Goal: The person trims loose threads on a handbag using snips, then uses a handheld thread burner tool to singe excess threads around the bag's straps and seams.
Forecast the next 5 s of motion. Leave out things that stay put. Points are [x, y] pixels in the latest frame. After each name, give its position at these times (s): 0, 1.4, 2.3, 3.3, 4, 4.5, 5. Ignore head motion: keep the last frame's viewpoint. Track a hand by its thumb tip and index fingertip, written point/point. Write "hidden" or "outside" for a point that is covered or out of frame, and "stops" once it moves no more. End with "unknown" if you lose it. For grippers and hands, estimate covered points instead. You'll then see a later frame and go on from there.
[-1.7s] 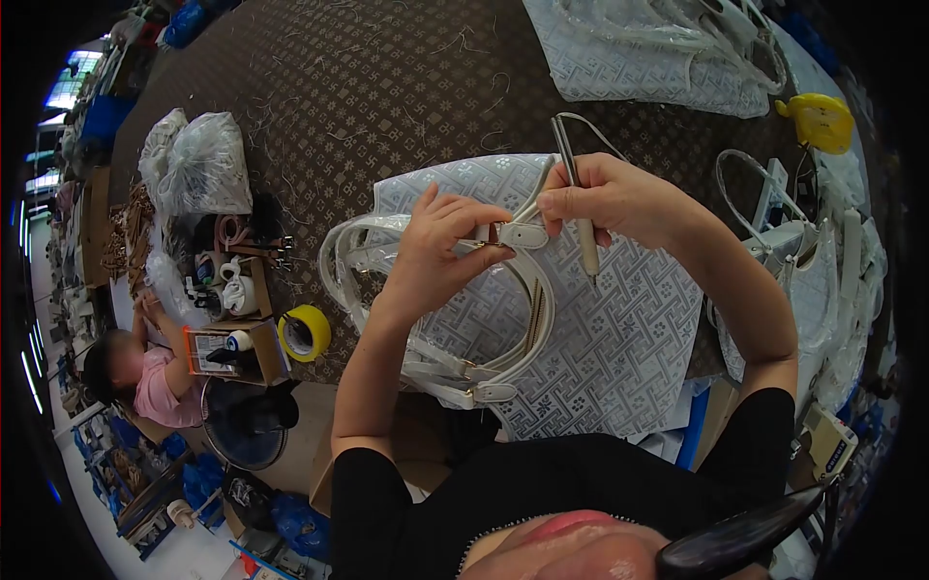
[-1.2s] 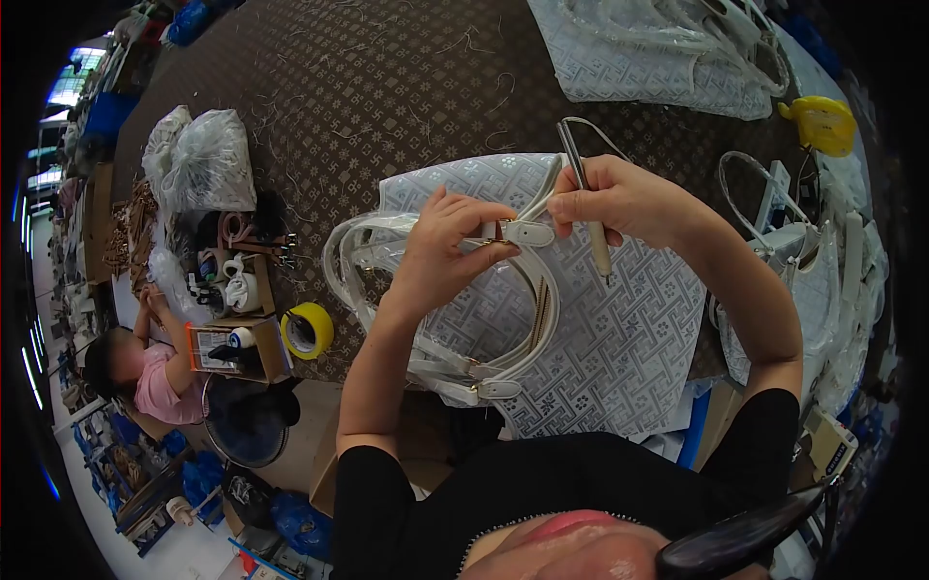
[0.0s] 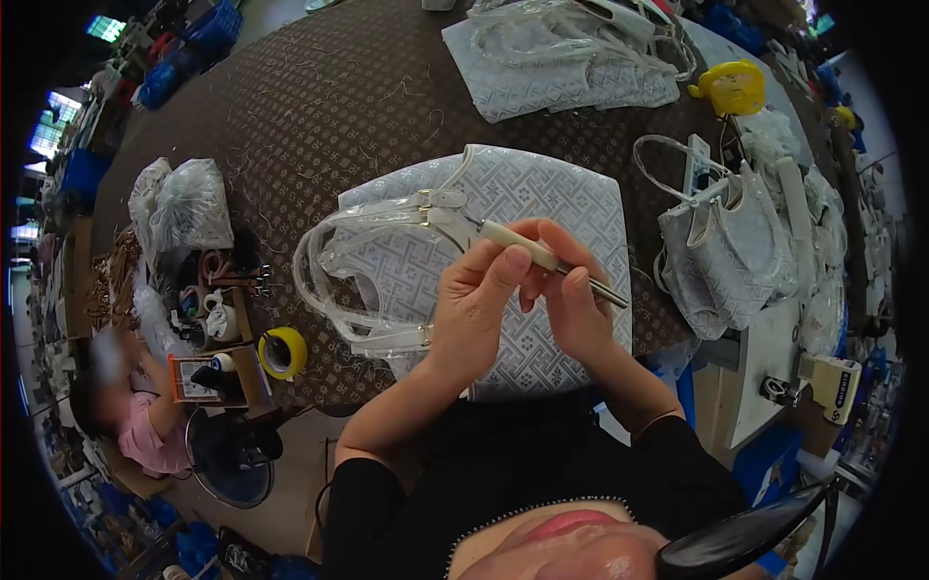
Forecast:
white patterned handbag: [501, 261] [533, 288] [553, 320] [547, 282] stops
cream and silver thread burner pen: [549, 260] [704, 250] [634, 181] [577, 163] [620, 224] [612, 243] [608, 243]
left hand: [512, 254]/[537, 234] [503, 305]/[478, 285] [554, 310]/[550, 282] [669, 408]/[693, 366] [588, 301]/[578, 291] [576, 304]/[569, 303] [566, 312]/[566, 313]
right hand: [583, 271]/[540, 213] [693, 267]/[689, 221] [660, 198]/[656, 176] [630, 166]/[588, 165] [657, 209]/[651, 223] [660, 227]/[643, 251] [651, 225]/[638, 247]

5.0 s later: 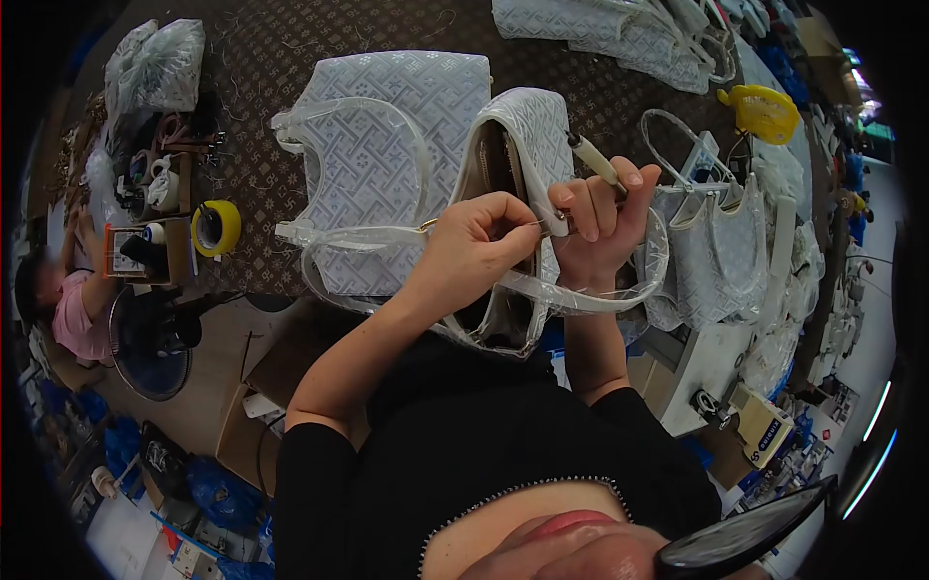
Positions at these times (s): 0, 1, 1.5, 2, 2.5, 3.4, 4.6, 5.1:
white patterned handbag: [518, 188] [509, 193] [508, 192] [508, 190] [505, 187] [513, 185] [556, 161] [550, 158]
cream and silver thread burner pen: [605, 170] [587, 170] [576, 173] [581, 175] [571, 178] [569, 181] [563, 186] [563, 191]
left hand: [533, 232]/[532, 235] [522, 239]/[518, 243] [521, 235]/[517, 238] [518, 236]/[515, 238] [516, 234]/[511, 233] [497, 239]/[494, 246] [475, 229]/[470, 234] [475, 235]/[471, 237]
right hand: [657, 172]/[643, 182] [653, 181]/[620, 187] [650, 187]/[608, 192] [649, 185]/[615, 192] [648, 191]/[602, 200] [637, 185]/[600, 193] [609, 206]/[583, 195] [612, 205]/[586, 204]

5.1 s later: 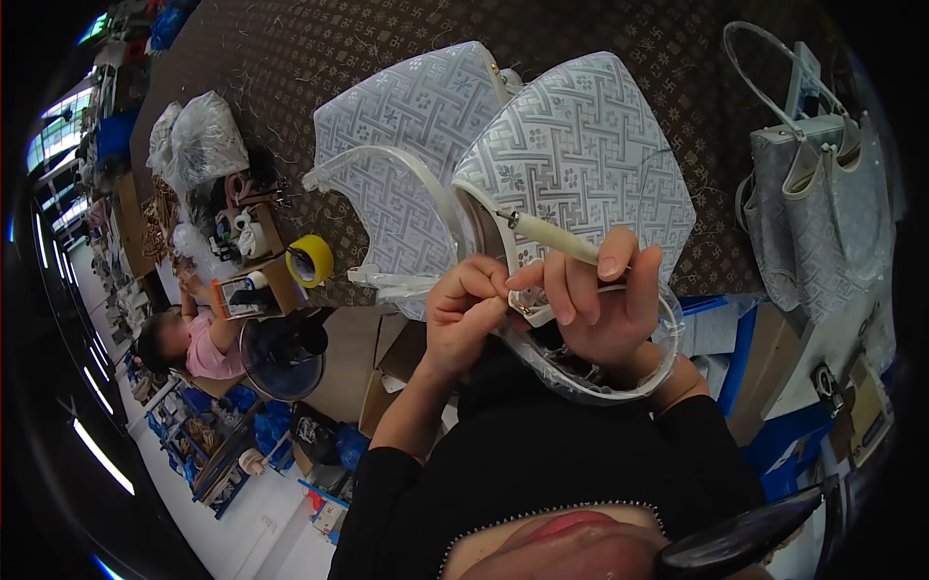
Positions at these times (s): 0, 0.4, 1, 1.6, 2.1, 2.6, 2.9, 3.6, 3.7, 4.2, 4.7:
white patterned handbag: [573, 186] [570, 189] [562, 198] [568, 188] [558, 210] [577, 218] [579, 217] [570, 209] stops
cream and silver thread burner pen: [584, 251] [575, 258] [569, 255] [587, 242] [601, 290] [586, 319] [618, 286] [573, 284] [580, 278] [592, 264] [575, 245]
left hand: [499, 299]/[495, 302] [496, 298]/[496, 301] [492, 297]/[487, 300] [476, 283]/[480, 282] [476, 296]/[484, 264] [513, 285]/[527, 295] [511, 307]/[529, 300] [495, 300]/[520, 297] stops
right hand: [667, 250]/[609, 279] [661, 252]/[599, 286] [655, 251]/[596, 286] [669, 246]/[608, 272] [572, 352]/[586, 323] [577, 350]/[583, 337] [579, 323]/[603, 298] [532, 298]/[544, 296] [538, 293]/[548, 290] [543, 281]/[559, 275] [539, 262]/[543, 250]

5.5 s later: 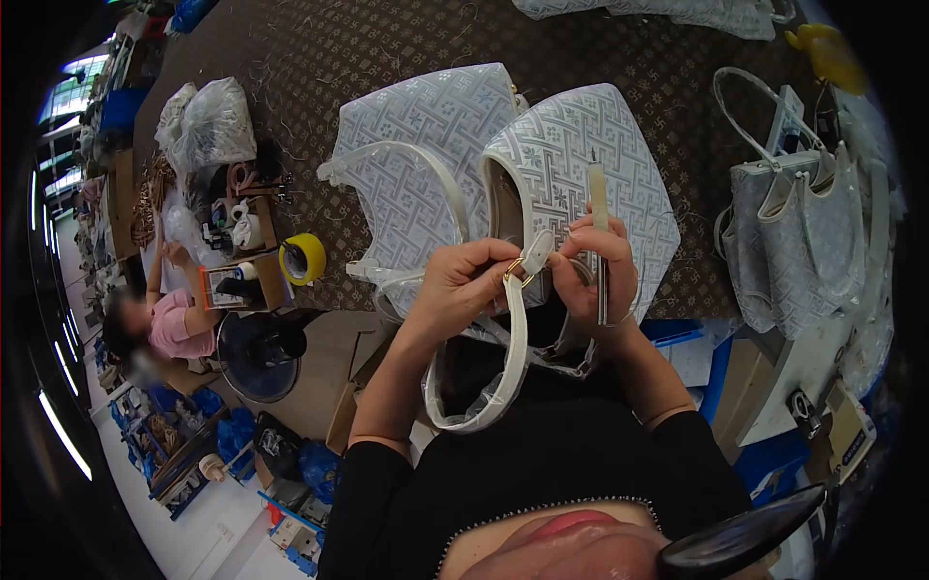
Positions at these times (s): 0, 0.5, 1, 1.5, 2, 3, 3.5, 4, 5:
white patterned handbag: [573, 206] [575, 204] [588, 206] [590, 210] [592, 208] [596, 203] [593, 192] stops
cream and silver thread burner pen: [601, 236] [598, 238] [603, 241] [641, 254] [620, 255] [603, 259] [601, 253] stops
left hand: [513, 260]/[526, 262] [488, 252]/[496, 238] [533, 260]/[532, 248] [536, 241]/[535, 233] [551, 221]/[546, 212] [516, 275]/[525, 264] [527, 287]/[545, 275] stops
right hand: [554, 255]/[574, 238] [554, 259]/[572, 241] [556, 259]/[577, 250] [681, 258]/[633, 225] [610, 244]/[602, 243] [579, 264]/[585, 246] [574, 262]/[577, 243] stops

